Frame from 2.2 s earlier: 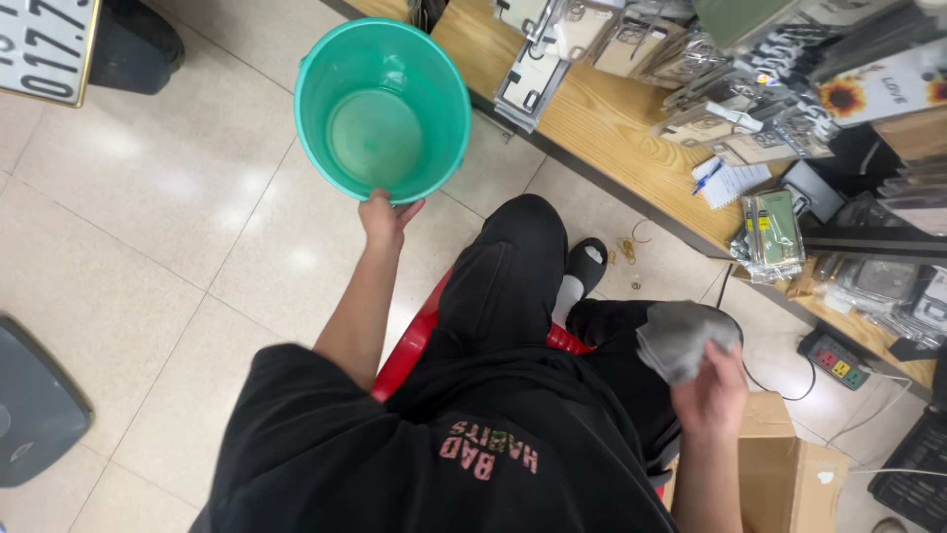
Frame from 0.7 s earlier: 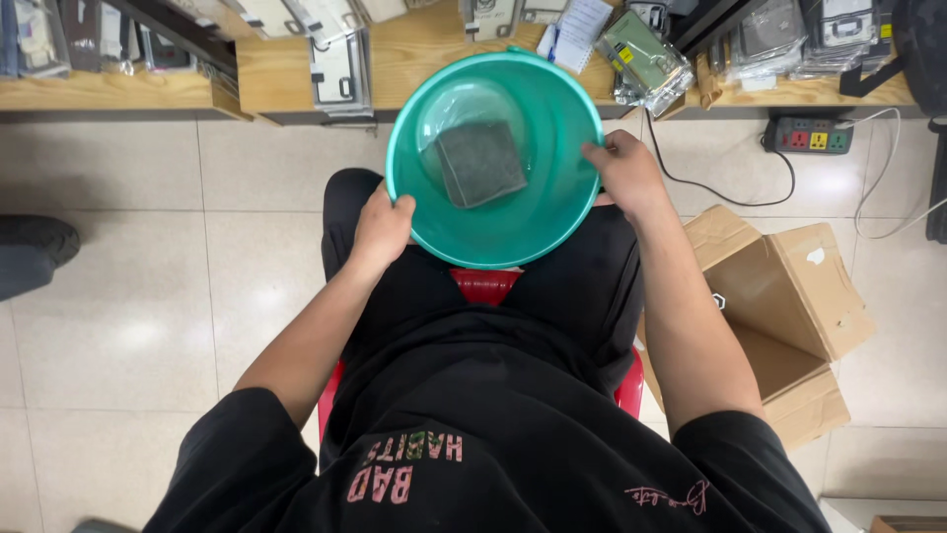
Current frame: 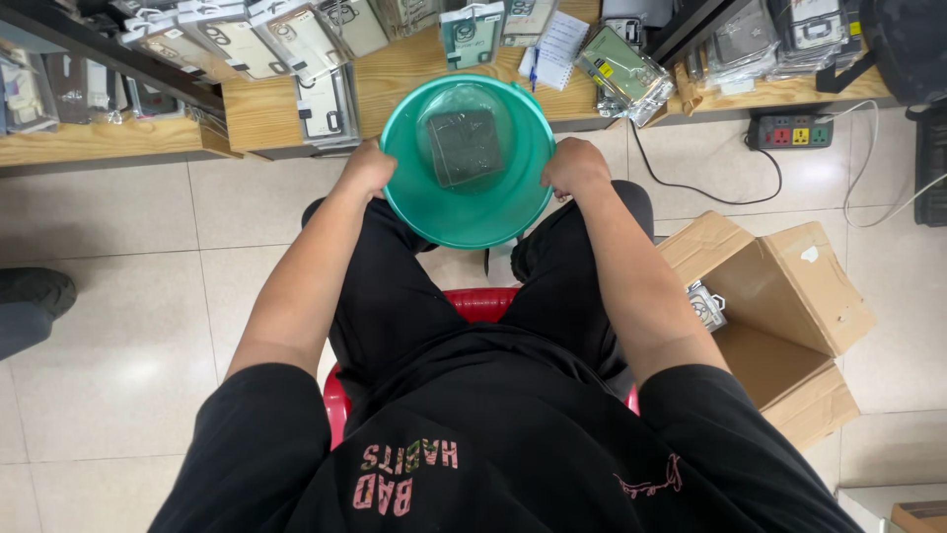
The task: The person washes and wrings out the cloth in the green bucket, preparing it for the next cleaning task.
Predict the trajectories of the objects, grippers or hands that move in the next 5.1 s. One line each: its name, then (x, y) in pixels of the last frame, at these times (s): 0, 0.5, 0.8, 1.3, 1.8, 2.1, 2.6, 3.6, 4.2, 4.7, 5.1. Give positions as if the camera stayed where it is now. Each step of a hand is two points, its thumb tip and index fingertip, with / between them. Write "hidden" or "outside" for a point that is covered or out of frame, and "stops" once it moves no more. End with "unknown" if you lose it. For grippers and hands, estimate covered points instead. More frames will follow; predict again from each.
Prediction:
gray cloth: (466, 147) (466, 147) (466, 147) (474, 153) (464, 178) (469, 165) (491, 160) (478, 162) (462, 157) (461, 154) (473, 165)
left hand: (399, 169)/(396, 162) (395, 185)/(376, 162) (420, 152)/(388, 130) (419, 135)/(390, 117) (437, 150)/(440, 145) (466, 175)/(460, 152) (447, 158)/(448, 164) (421, 140)/(423, 142) (490, 199)/(489, 205) (495, 184)/(478, 152) (463, 150)/(465, 141)
right hand: (551, 189)/(557, 193) (549, 175)/(564, 150) (477, 201)/(479, 186) (475, 201)/(473, 196) (466, 190)/(468, 191) (487, 162)/(488, 154) (514, 150)/(516, 146) (561, 142)/(564, 140) (524, 134)/(521, 135) (507, 136)/(503, 138) (508, 135)/(503, 138)

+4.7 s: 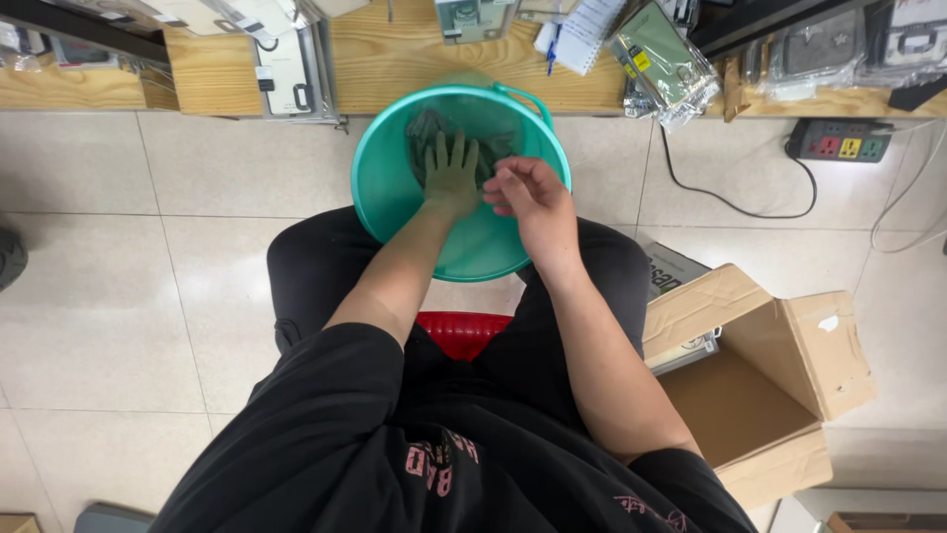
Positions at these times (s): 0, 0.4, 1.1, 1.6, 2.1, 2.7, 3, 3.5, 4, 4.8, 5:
gray cloth: (456, 148) (469, 160) (480, 205) (473, 179) (471, 156) (470, 139) (471, 141) (469, 142) (470, 172) (477, 135) (466, 141)
left hand: (492, 191)/(476, 149) (459, 146)/(462, 132) (473, 207)/(467, 210) (448, 172)/(430, 154) (484, 174)/(470, 153) (513, 171)/(452, 120) (518, 172)/(458, 132) (490, 182)/(453, 142) (485, 204)/(464, 177) (449, 191)/(454, 170) (467, 182)/(461, 161)
right hand: (507, 179)/(502, 175) (508, 180)/(502, 177) (485, 222)/(482, 199) (505, 195)/(514, 189) (473, 248)/(486, 228) (450, 261)/(455, 239) (448, 256)/(454, 237) (446, 258)/(453, 234) (466, 248)/(480, 224) (465, 176)/(452, 148) (457, 223)/(460, 177)

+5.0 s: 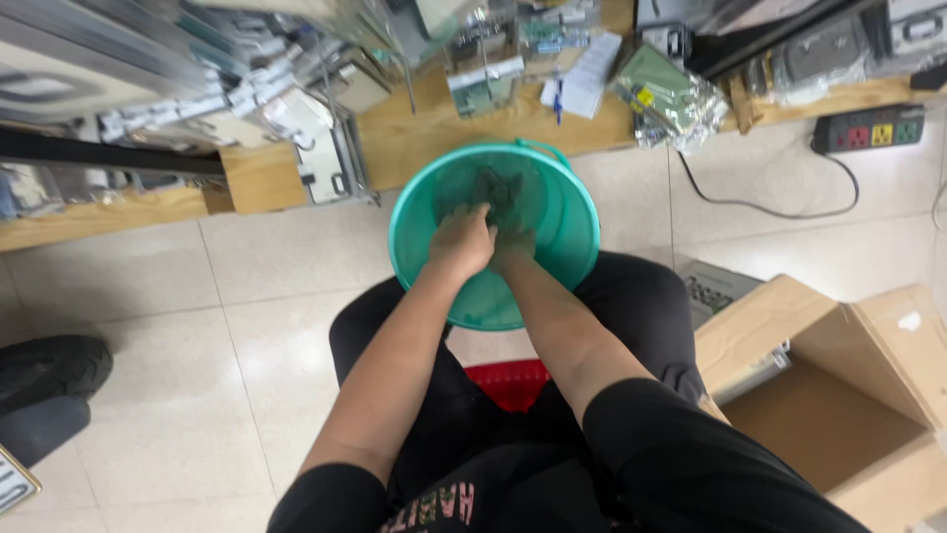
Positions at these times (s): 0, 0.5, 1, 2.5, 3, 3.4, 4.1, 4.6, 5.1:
gray cloth: (493, 195) (493, 201) (471, 212) (489, 217) (491, 217) (473, 217) (490, 215) (471, 218) (483, 216)
left hand: (499, 233)/(490, 214) (488, 219)/(481, 214) (477, 180)/(486, 202) (486, 176)/(495, 199) (481, 188)/(472, 186) (473, 180)/(479, 196) (480, 201)/(452, 212) (493, 200)/(500, 210) (461, 190)/(455, 201)
right hand: (495, 272)/(490, 228) (483, 196)/(498, 198) (417, 235)/(438, 248) (500, 183)/(501, 180) (491, 211)/(507, 192) (429, 250)/(455, 267) (502, 223)/(527, 201) (429, 249)/(462, 269) (494, 183)/(514, 187)

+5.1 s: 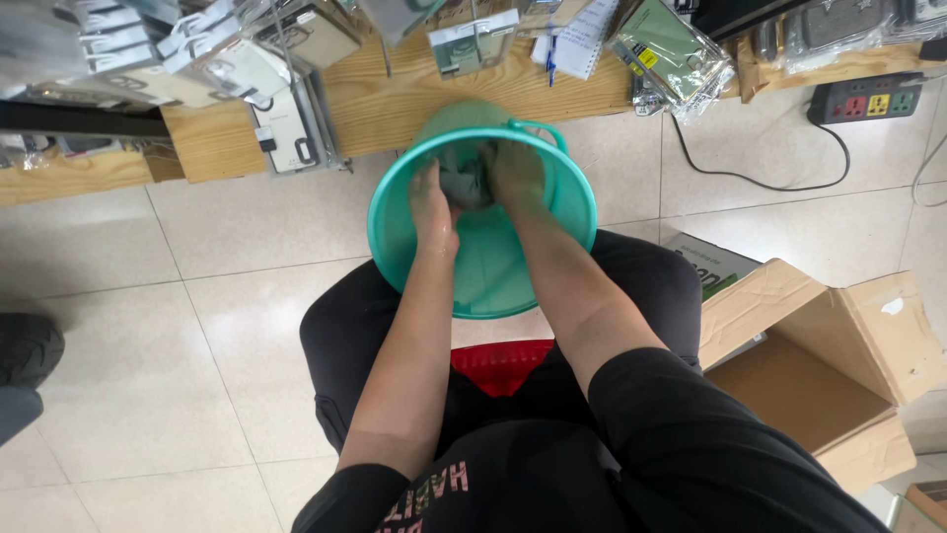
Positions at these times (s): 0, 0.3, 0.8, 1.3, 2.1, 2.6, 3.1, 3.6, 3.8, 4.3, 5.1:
gray cloth: (465, 182) (467, 173) (464, 173) (468, 164) (482, 175) (487, 181) (475, 163) (464, 172) (453, 180) (481, 192) (432, 185)
left hand: (439, 154)/(433, 165) (490, 168)/(447, 163) (481, 164)/(480, 178) (453, 154)/(413, 151) (471, 214)/(470, 173) (493, 201)/(476, 191) (466, 174)/(453, 153) (468, 153)/(461, 166) (447, 153)/(474, 171) (474, 153)/(487, 178) (452, 151)/(456, 176)
right hand: (477, 144)/(499, 149) (471, 179)/(500, 164) (418, 206)/(437, 211) (485, 156)/(510, 146) (503, 192)/(507, 175) (516, 202)/(524, 210) (464, 148)/(485, 140) (443, 170)/(466, 165) (432, 197)/(444, 203) (482, 140)/(498, 160) (400, 230)/(431, 250)

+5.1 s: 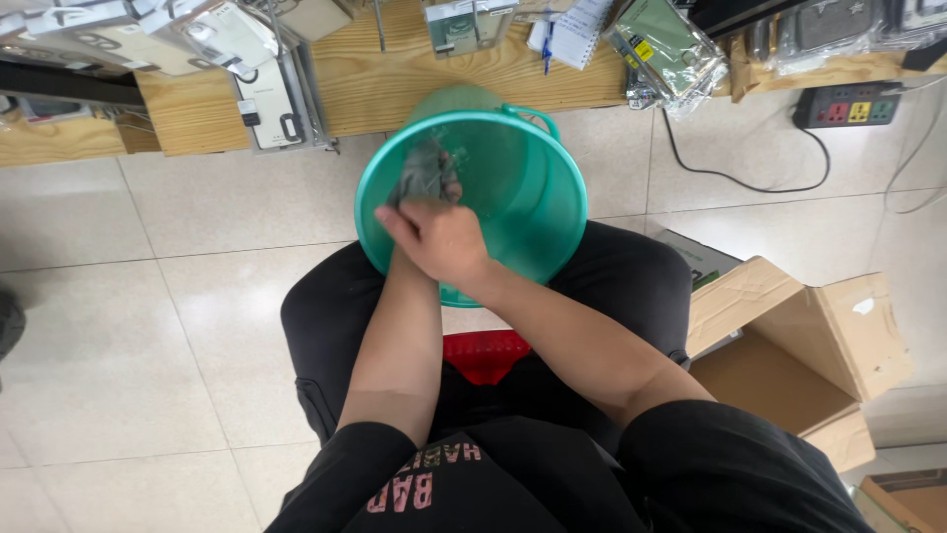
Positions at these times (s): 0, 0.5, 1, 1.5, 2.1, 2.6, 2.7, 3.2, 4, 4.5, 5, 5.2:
gray cloth: (423, 176) (462, 180) (464, 193) (436, 167) (446, 174) (447, 184) (436, 155) (457, 173) (421, 177) (462, 198) (454, 185) (427, 171)
left hand: (444, 143)/(446, 169) (436, 158)/(436, 162) (462, 161)/(438, 180) (451, 156)/(472, 168) (456, 162)/(418, 166) (432, 152)/(443, 167) (437, 152)/(448, 167) (434, 142)/(457, 159) (426, 173)/(445, 180) (443, 160)/(461, 169) (453, 159)/(427, 175) (433, 154)/(454, 153)
right hand: (390, 221)/(421, 241) (474, 129)/(495, 132) (436, 183)/(462, 171) (424, 165)/(440, 169) (483, 195)/(486, 175) (441, 161)/(434, 169) (401, 179)/(407, 191) (466, 137)/(481, 140) (403, 194)/(406, 193) (458, 131)/(464, 140) (433, 163)/(457, 154) (400, 194)/(408, 213)

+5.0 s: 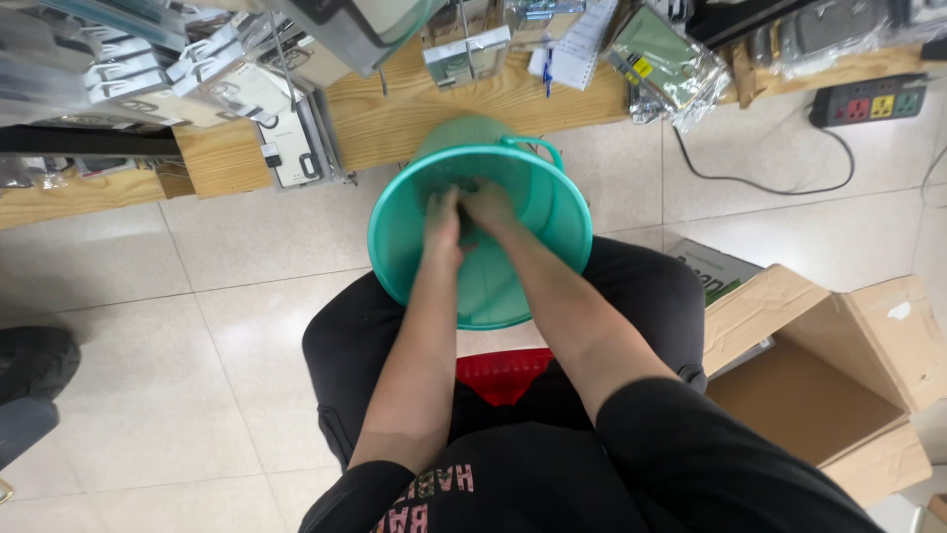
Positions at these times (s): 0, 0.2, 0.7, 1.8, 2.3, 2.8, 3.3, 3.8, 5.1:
gray cloth: (465, 207) (437, 197) (468, 206) (455, 193) (466, 198) (451, 201) (469, 199) (475, 209) (469, 204)
left hand: (461, 183)/(438, 199) (442, 180)/(463, 177) (443, 175)/(461, 193) (465, 158)/(486, 182) (463, 177)/(424, 180) (457, 187)/(478, 189) (452, 170)/(465, 184) (459, 178)/(438, 186) (459, 186)/(436, 199)
right hand: (443, 188)/(466, 178) (410, 221)/(420, 238) (467, 158)/(486, 164) (452, 168)/(467, 179) (495, 199)/(500, 176) (424, 219)/(436, 224) (480, 150)/(490, 161) (468, 171)/(484, 169) (474, 187)/(492, 177)

